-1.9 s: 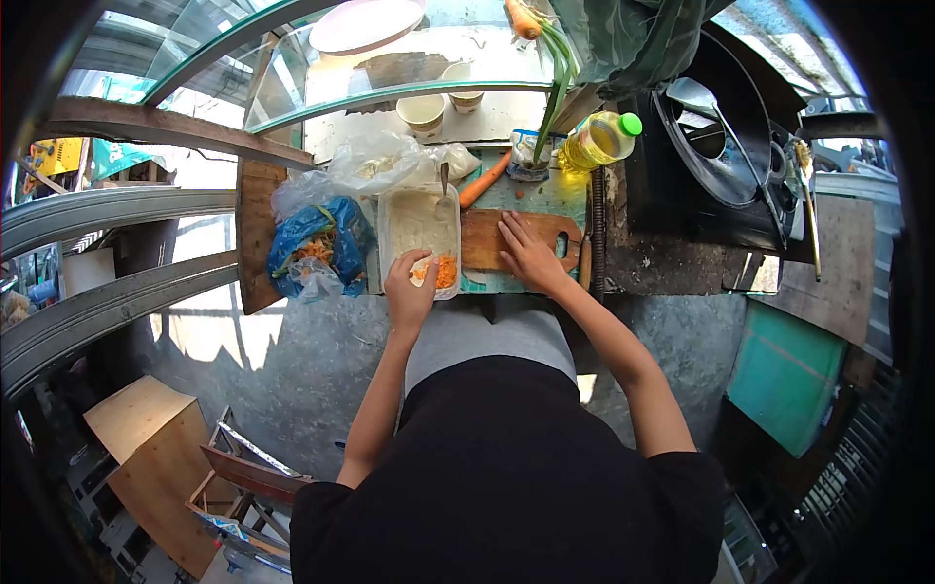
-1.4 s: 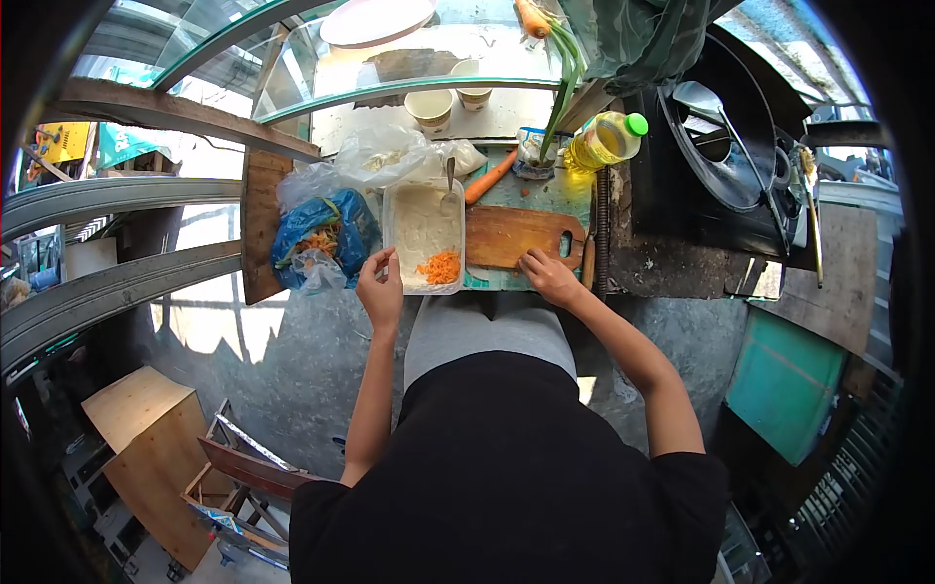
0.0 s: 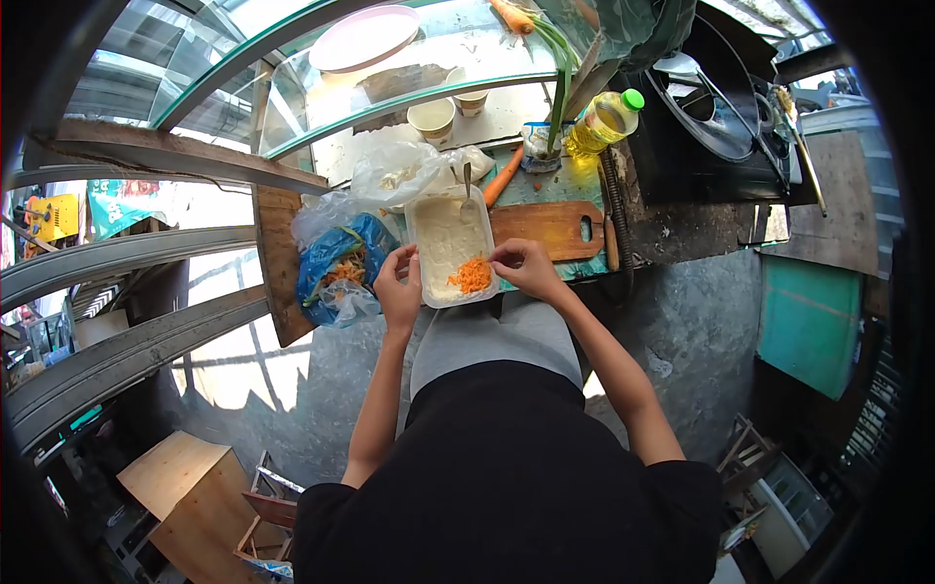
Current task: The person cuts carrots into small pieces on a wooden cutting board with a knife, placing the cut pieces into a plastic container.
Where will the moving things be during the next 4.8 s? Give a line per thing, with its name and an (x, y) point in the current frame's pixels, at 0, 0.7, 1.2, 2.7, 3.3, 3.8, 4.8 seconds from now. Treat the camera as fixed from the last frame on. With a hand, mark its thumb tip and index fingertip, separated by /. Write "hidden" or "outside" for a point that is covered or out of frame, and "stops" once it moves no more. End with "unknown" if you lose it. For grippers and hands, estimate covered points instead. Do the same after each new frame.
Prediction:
kitchen knife with wooden handle: (608, 226) (613, 220) (611, 221) (585, 261) (571, 258) (570, 267) (605, 220)
long carrot: (503, 178) (500, 180) (509, 168) (573, 212) stops
left hand: (415, 254)/(415, 245) (518, 187)/(515, 172) (514, 183)/(508, 174) (538, 193)/(529, 183) (538, 203)/(525, 191) (541, 200)/(536, 191) (562, 205)/(546, 211)
right hand: (496, 262)/(495, 262) (615, 241)/(621, 235) (607, 236)/(610, 237) (592, 279)/(595, 259) (595, 279)/(594, 256) (589, 286)/(590, 263) (609, 238)/(603, 255)

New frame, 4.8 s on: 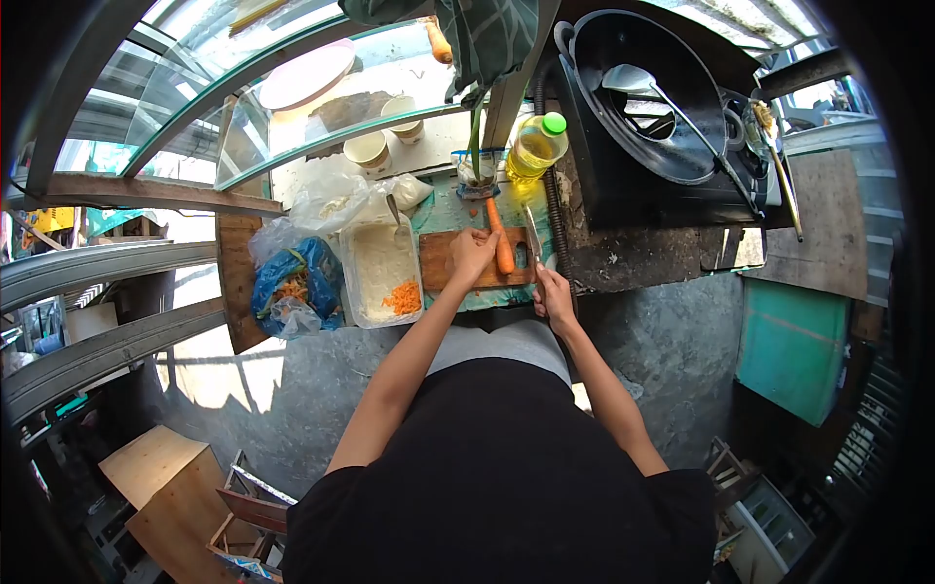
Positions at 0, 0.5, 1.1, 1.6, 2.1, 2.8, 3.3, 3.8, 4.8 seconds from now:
kitchen knife with wooden handle: (535, 248) (553, 282) (528, 280) (522, 288) (513, 280) (511, 285) (508, 288) (498, 276) (499, 281)
long carrot: (500, 239) (499, 240) (487, 259) (489, 262) (486, 264) (483, 262) (482, 262) (477, 261) (470, 263)
thin carrot tip piece: hidden hidden hidden hidden (527, 243) (538, 207) stops
left hand: (494, 232)/(479, 237) (509, 246)/(490, 241) (474, 278)/(472, 261) (478, 284)/(492, 257) (479, 279)/(495, 253) (478, 275)/(485, 260) (478, 273)/(489, 256) (477, 272)/(494, 247) (468, 277)/(467, 262)
right hand: (540, 266)/(534, 282) (561, 306)/(561, 325) (532, 294)/(541, 297) (530, 304)/(542, 307) (523, 300)/(537, 301) (521, 302)/(532, 310) (521, 299)/(533, 316) (510, 288)/(525, 304) (509, 291)/(524, 306)

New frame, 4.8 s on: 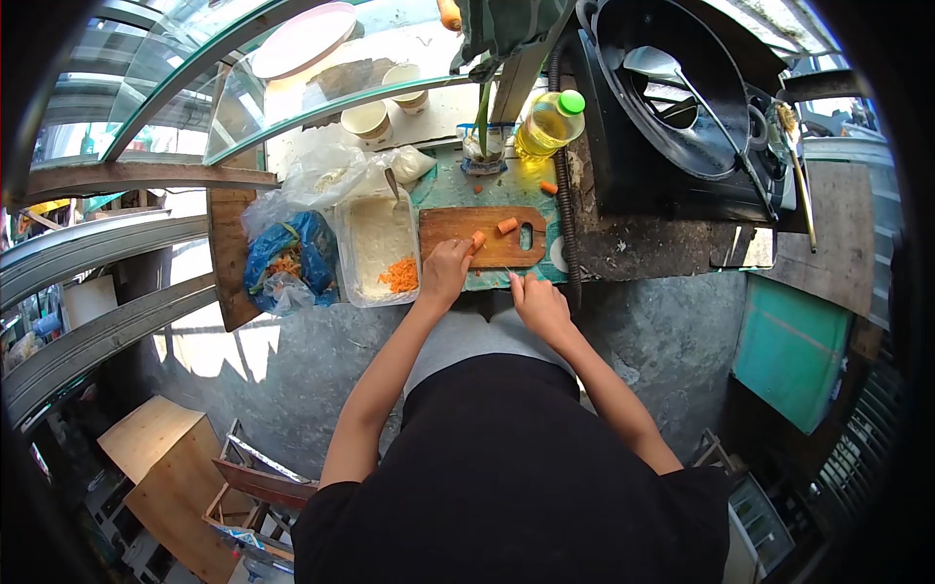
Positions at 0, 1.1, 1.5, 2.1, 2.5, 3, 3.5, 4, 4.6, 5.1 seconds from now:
kitchen knife with wooden handle: (501, 264) (488, 269) (491, 267) (491, 272) (486, 277) (484, 273) (487, 268) (480, 258) (482, 276) (476, 270)
carrot chunk: hidden hidden (476, 241) (498, 243) stops
thick carrot chunk: hidden hidden hidden hidden hidden (471, 244) (473, 245) (477, 240) (488, 237) (488, 237)
left hand: (469, 258)/(469, 241) (469, 257)/(463, 253) (470, 258)/(462, 247) (458, 261)/(454, 249) stops
right hand: (512, 276)/(526, 291) (496, 280)/(511, 292) (501, 278)/(517, 286) (502, 282)/(520, 293) (497, 284)/(515, 299) (491, 279)/(507, 292) (498, 278)/(513, 286) (494, 270)/(508, 284) (495, 289)/(509, 304) (486, 281)/(501, 298)

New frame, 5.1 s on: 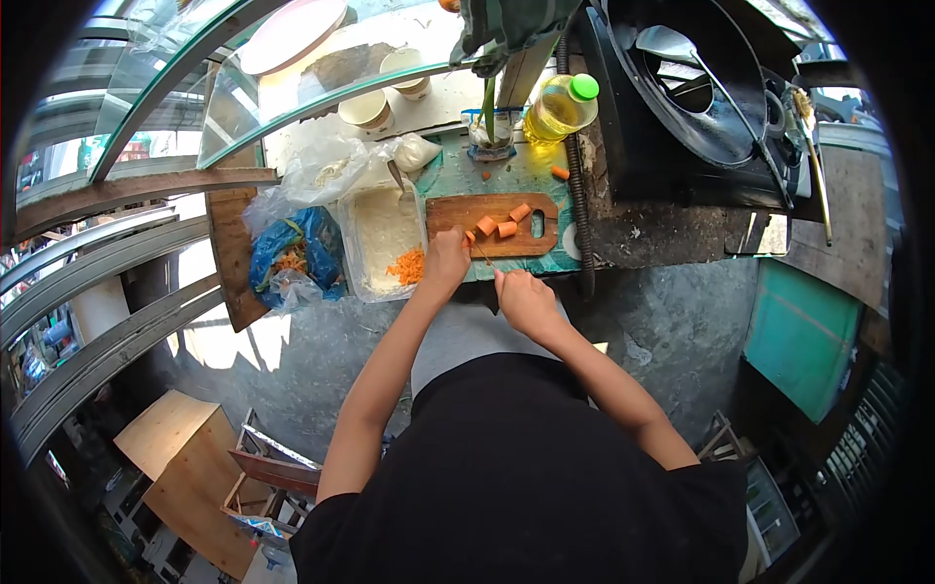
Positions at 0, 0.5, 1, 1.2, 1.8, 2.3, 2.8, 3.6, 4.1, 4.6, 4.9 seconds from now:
kitchen knife with wooden handle: (486, 261) (488, 256) (531, 231) (570, 224) (583, 233) (581, 237) (579, 239) (548, 231) (519, 257) stops
long carrot: (469, 237) (470, 238) (471, 228) (473, 212) hidden hidden (435, 217) stops
thin carrot tip piece: (561, 174) (561, 174) (561, 174) (561, 174) (561, 174) (561, 174) (561, 173) (495, 217) (485, 230) stops
left hand: (465, 245)/(460, 240) (469, 249)/(459, 239) (476, 232)/(471, 220) (471, 216)/(470, 210) (501, 197)/(500, 179) (463, 218)/(472, 189) (544, 190)/(553, 175) (501, 224)/(494, 216) (492, 235)/(486, 224) stops
right hand: (497, 273)/(513, 290) (501, 269)/(515, 278) (544, 256)/(545, 271) (577, 248)/(574, 267) (591, 255)/(589, 273) (586, 259)/(586, 279) (584, 258)/(590, 271) (560, 256)/(565, 270) (534, 265)/(542, 284) stops

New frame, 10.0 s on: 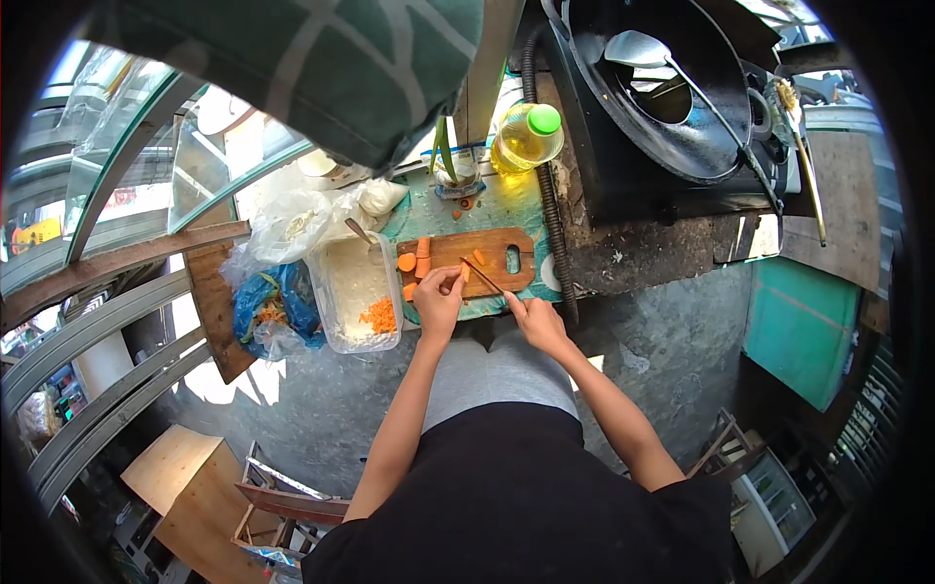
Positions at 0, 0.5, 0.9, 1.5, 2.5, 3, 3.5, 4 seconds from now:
right hand: (507, 294)/(527, 318) (515, 311)/(536, 338) (512, 305)/(526, 327) (500, 306)/(520, 323) (507, 306)/(523, 326) (499, 304)/(518, 322) (508, 304)/(521, 328) (508, 310)/(526, 325)

